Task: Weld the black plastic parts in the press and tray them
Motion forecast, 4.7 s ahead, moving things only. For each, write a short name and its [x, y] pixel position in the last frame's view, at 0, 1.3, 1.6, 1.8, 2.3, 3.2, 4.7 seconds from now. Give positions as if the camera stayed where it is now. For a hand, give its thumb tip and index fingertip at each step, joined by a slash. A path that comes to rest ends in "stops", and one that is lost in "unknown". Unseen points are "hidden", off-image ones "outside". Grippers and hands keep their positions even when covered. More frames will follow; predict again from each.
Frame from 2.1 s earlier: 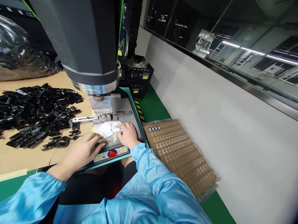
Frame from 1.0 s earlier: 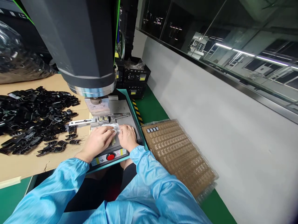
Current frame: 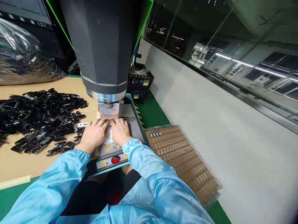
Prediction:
black plastic part: hidden [91, 139] [91, 137] [94, 135] [113, 120] [111, 121] hidden
black plastic part: hidden [70, 145] [69, 149] [69, 152] [69, 154] [106, 123] hidden
left hand: [107, 128]/[110, 122] [69, 149]/[70, 141] unknown
right hand: [113, 129]/[110, 120] [93, 138]/[89, 135] [90, 141]/[91, 138] [98, 136]/[95, 133] [113, 124]/[113, 120] [115, 126]/[111, 120] [120, 139]/[120, 129]

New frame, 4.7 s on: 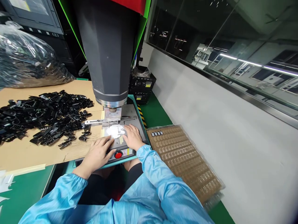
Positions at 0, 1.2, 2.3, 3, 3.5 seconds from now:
black plastic part: hidden [118, 119] [117, 149] [121, 148] [120, 150]
black plastic part: hidden [110, 120] [113, 150] [109, 152] [110, 153]
left hand: [115, 149]/[115, 140] [115, 120]/[114, 118] [115, 155]/[111, 147] [109, 152]/[111, 147] [109, 152]/[112, 147]
right hand: [123, 136]/[123, 127] [115, 120]/[117, 116] [116, 154]/[117, 145] [121, 146]/[120, 141] [121, 149]/[119, 144]

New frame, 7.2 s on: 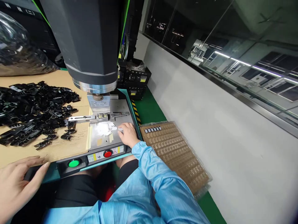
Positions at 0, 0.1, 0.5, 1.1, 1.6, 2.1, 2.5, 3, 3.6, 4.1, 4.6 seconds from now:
black plastic part: hidden hidden hidden hidden hidden hidden [71, 129] [71, 131] [106, 116] stops
black plastic part: hidden hidden hidden hidden hidden hidden [68, 135] [69, 137] [100, 116] stops
small white plastic piece: [120, 129] [121, 130] [124, 128] [126, 126] [107, 115] hidden hidden hidden hidden hidden hidden
right hand: [119, 131]/[118, 128] [120, 131]/[119, 128] [124, 128]/[122, 128] [127, 126]/[124, 123] [109, 118]/[105, 116] [107, 121]/[103, 114] [81, 132]/[78, 127] [73, 132]/[72, 131] [106, 117]/[107, 114] [109, 122]/[107, 113] [135, 145]/[131, 132]

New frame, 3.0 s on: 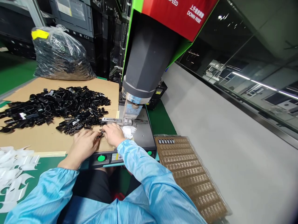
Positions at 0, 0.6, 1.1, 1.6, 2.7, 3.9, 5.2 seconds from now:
black plastic part: [102, 131] [130, 123] [130, 122] [129, 121] hidden [131, 122] [132, 147]
black plastic part: [99, 136] [125, 122] [126, 122] [126, 120] hidden hidden [124, 148]
left hand: [99, 138]/[100, 135] [125, 123]/[124, 121] [127, 126]/[124, 120] [100, 155]/[107, 140] [126, 141]/[124, 130] unknown
right hand: [104, 132]/[104, 131] [131, 124]/[131, 121] [133, 128]/[132, 120] [151, 155]/[149, 141] [130, 136]/[132, 130] [129, 122]/[131, 120] [132, 150]/[133, 144]

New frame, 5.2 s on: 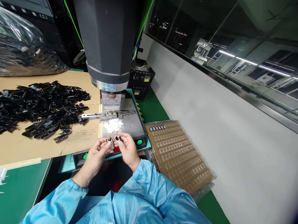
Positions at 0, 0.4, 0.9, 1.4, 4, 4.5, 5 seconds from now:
black plastic part: [117, 139] [119, 142] [119, 143] [122, 143] [167, 126] stops
black plastic part: [110, 141] [111, 143] [112, 145] [113, 146] [169, 127] stops
right hand: [117, 142]/[118, 135] [119, 140]/[118, 135] [120, 143]/[119, 137] [120, 149]/[119, 140] [170, 128]/[170, 126] [168, 124]/[168, 122] [124, 130]/[123, 126]

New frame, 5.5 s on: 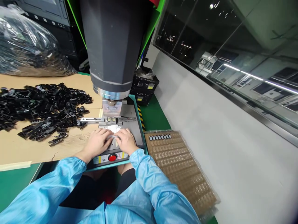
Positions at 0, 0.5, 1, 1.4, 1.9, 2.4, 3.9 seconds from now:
small white plastic piece: hidden hidden [116, 130] [115, 130] [100, 131] [106, 120] hidden
small white plastic piece: hidden [118, 133] [125, 133] [124, 134] [123, 133] [124, 134] hidden
left hand: [112, 138]/[112, 135] [113, 138]/[113, 133] [117, 136]/[115, 138] [116, 131]/[115, 132] [100, 133]/[99, 129] [105, 124]/[107, 123] [68, 136]/[63, 131]
right hand: [116, 138]/[114, 136] [120, 135]/[117, 132] [127, 136]/[125, 135] [126, 135]/[125, 136] [126, 138]/[122, 134] [127, 135]/[122, 133] [97, 129]/[93, 123]

